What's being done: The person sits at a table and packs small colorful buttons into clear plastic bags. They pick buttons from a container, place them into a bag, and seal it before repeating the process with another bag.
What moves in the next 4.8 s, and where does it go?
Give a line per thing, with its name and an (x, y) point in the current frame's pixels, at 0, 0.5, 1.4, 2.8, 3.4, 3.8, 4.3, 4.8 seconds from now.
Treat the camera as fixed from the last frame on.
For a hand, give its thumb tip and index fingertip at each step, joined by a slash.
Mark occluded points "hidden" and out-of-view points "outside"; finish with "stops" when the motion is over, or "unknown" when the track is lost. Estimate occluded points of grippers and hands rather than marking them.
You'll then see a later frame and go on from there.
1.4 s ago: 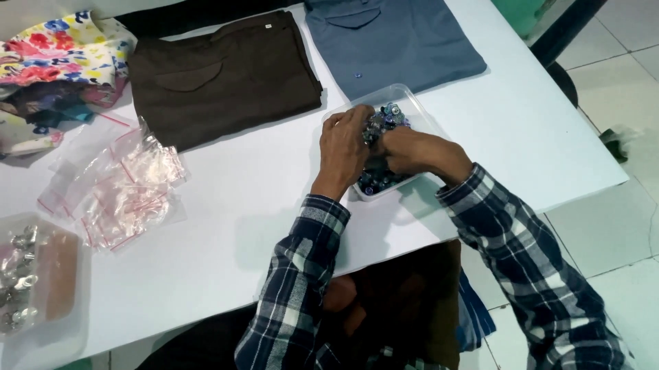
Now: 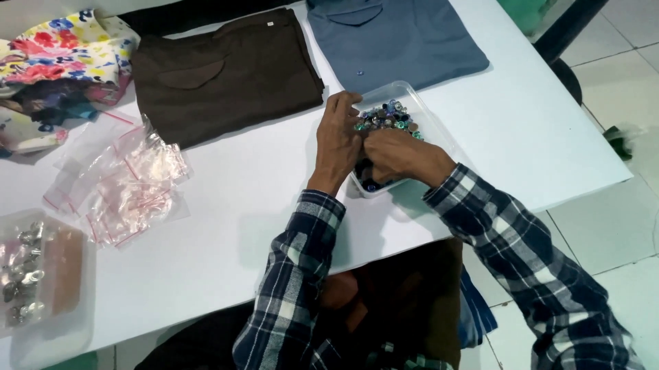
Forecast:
left hand: (354, 128)/(362, 99) (354, 147)/(361, 138) (352, 126)/(366, 118) (348, 117)/(365, 103) (351, 130)/(366, 112) (350, 129)/(368, 111) (349, 124)/(367, 101) (347, 125)/(367, 103)
right hand: (377, 170)/(371, 163) (396, 132)/(384, 125) (390, 175)/(373, 186) (386, 144)/(374, 137) (400, 138)/(389, 132) (393, 161)/(389, 151) (380, 161)/(375, 158) (403, 138)/(392, 139)

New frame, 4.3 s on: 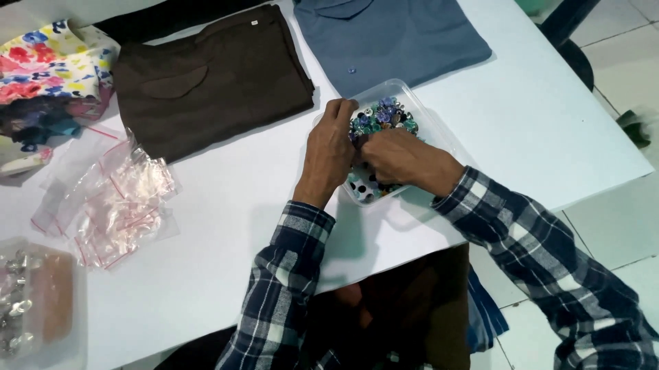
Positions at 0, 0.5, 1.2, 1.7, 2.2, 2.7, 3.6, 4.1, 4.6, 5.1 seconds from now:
left hand: (342, 131)/(359, 106) (339, 132)/(360, 107) (351, 147)/(360, 124) (350, 142)/(361, 120) (347, 143)/(359, 125) (357, 134)/(365, 118) (367, 138)/(372, 129) (364, 137)/(367, 128) (364, 134)/(368, 125) (362, 131)/(365, 121)
right hand: (377, 168)/(372, 165) (399, 145)/(389, 146) (402, 133)/(377, 133) (413, 134)/(389, 130) (408, 138)/(403, 133) (399, 133)/(390, 132) (423, 143)/(418, 140) (394, 134)/(388, 127) (414, 140)/(406, 139) (412, 133)/(403, 134)

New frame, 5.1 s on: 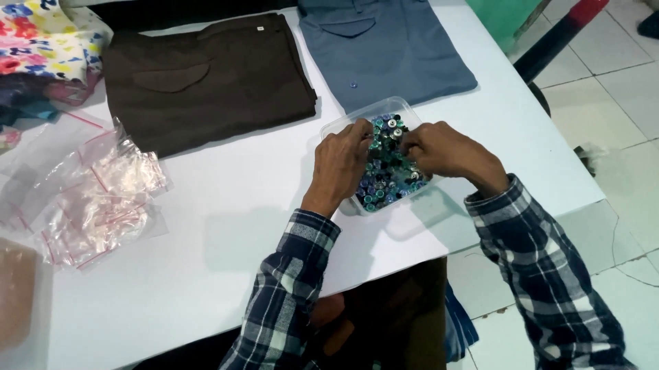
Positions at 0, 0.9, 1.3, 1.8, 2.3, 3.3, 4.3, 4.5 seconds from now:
left hand: (367, 144)/(371, 135) (370, 148)/(375, 140) (373, 143)/(376, 136) (238, 199)/(239, 191) (238, 193)/(239, 183) (234, 190)/(238, 175) stops
right hand: (413, 149)/(403, 150) (396, 150)/(387, 141) (382, 139)/(376, 128) (250, 192)/(247, 186) (254, 188)/(250, 180) stops

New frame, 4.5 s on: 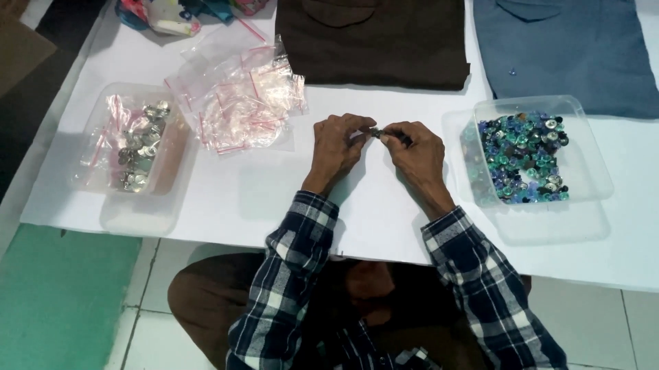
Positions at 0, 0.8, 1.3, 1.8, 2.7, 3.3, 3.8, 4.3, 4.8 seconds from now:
left hand: (365, 134)/(376, 122) (366, 135)/(376, 124) (369, 136)/(376, 124) (459, 138)/(467, 124) (497, 144)/(501, 141) (513, 134)/(533, 118) (506, 139)/(528, 122) (498, 146)/(518, 143) (503, 141)/(525, 130)
right hand: (386, 138)/(386, 130) (387, 137)/(387, 131) (387, 136)/(388, 130) (425, 179)/(421, 169) (547, 162)/(545, 158) (559, 150)/(538, 142) (540, 165)/(529, 159) (565, 147)/(545, 140) (546, 134)/(536, 129)

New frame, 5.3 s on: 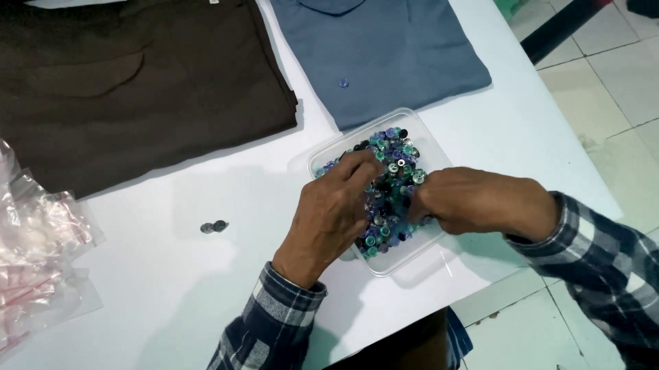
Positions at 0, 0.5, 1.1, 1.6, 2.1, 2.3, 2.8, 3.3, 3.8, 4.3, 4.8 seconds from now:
left hand: (350, 198)/(380, 177) (348, 195)/(378, 173) (345, 199)/(380, 173) (354, 189)/(382, 173) (363, 183)/(378, 178) (371, 188)/(383, 178) (374, 187)/(382, 178) (368, 180)/(379, 168) (364, 181)/(380, 164) (368, 182)/(381, 173) (387, 197)/(388, 193)
right hand: (446, 207)/(408, 219) (451, 203)/(418, 222) (429, 234)/(390, 245) (429, 185)/(396, 190) (411, 194)/(409, 195) (393, 174)/(386, 168) (395, 198)/(380, 190) (384, 234)/(392, 230) (400, 206)/(383, 201) (409, 188)/(380, 166) (412, 174)/(409, 170)

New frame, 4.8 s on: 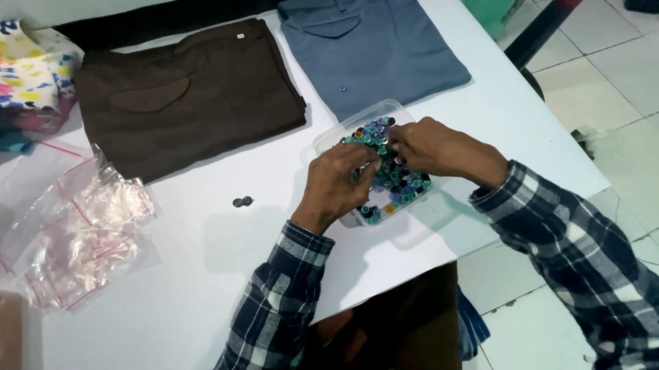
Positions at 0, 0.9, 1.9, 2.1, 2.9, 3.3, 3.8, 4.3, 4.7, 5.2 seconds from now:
left hand: (377, 164)/(378, 162) (353, 164)/(368, 144) (347, 155)/(374, 142) (351, 152)/(375, 141) (337, 148)/(359, 141) (338, 144)/(357, 145) (337, 144)/(357, 145) (341, 151)/(360, 145) stops
right hand: (399, 150)/(399, 149) (409, 174)/(408, 177) (394, 142)/(384, 130) (404, 141)/(389, 119) (388, 211)/(361, 221) (375, 203)/(370, 210) (413, 174)/(379, 152) (377, 206)/(369, 200) (387, 173)/(379, 179) (386, 170)/(370, 170)

